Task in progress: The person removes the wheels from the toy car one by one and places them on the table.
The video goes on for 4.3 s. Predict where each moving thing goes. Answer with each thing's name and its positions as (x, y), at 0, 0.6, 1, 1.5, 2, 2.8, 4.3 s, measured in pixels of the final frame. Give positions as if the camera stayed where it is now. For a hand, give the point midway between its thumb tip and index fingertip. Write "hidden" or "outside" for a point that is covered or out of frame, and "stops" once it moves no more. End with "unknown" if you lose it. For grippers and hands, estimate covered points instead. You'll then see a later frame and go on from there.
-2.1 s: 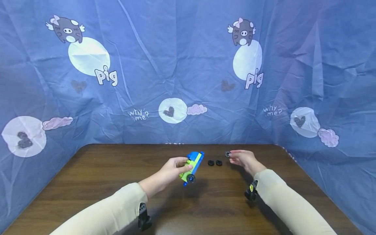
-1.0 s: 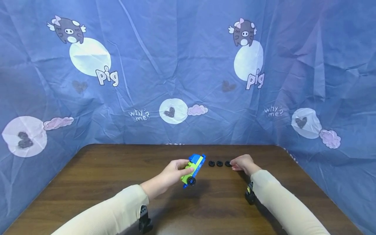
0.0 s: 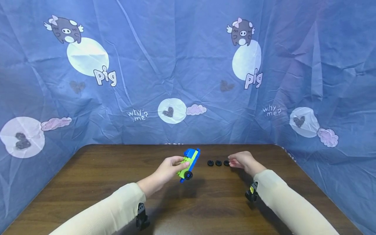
black toy wheel: (189, 175) (189, 174) (190, 175) (191, 175) (193, 174) (192, 175) (199, 168)
right hand: (225, 156) (216, 157) (207, 161) (193, 174) (189, 178) (189, 178) (196, 165)

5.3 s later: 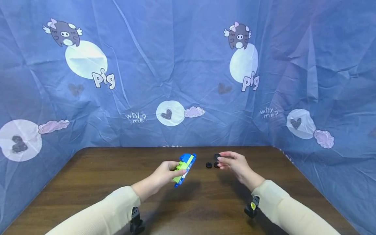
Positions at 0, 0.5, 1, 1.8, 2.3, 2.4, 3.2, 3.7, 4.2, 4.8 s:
blue and green toy car: (184, 168) (188, 171) (189, 172) (187, 173) (188, 172) (188, 172) (192, 170) (192, 169) (191, 169) (191, 162)
black toy wheel: (217, 157) (230, 155) (236, 163) stops
left hand: (183, 166) (186, 168) (187, 169) (186, 170) (187, 168) (186, 168) (190, 168) (191, 167) (191, 168) (185, 159)
right hand: (216, 155) (227, 153) (233, 161) (232, 163) (233, 162) (233, 161) (220, 151) (204, 151) (198, 157) (198, 154)

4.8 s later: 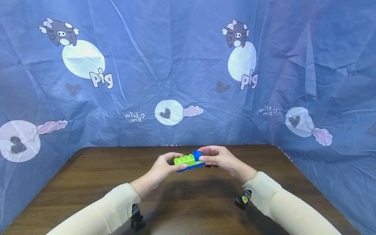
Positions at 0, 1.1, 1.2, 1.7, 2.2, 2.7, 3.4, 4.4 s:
blue and green toy car: (190, 161) (181, 155) (180, 155) (177, 153) (175, 155) (174, 158) (173, 162) (173, 162)
left hand: (184, 159) (174, 153) (172, 153) (169, 151) (167, 153) (166, 155) (165, 160) (164, 151)
right hand: (196, 153) (190, 150) (189, 150) (185, 149) (183, 151) (181, 154) (181, 157) (185, 152)

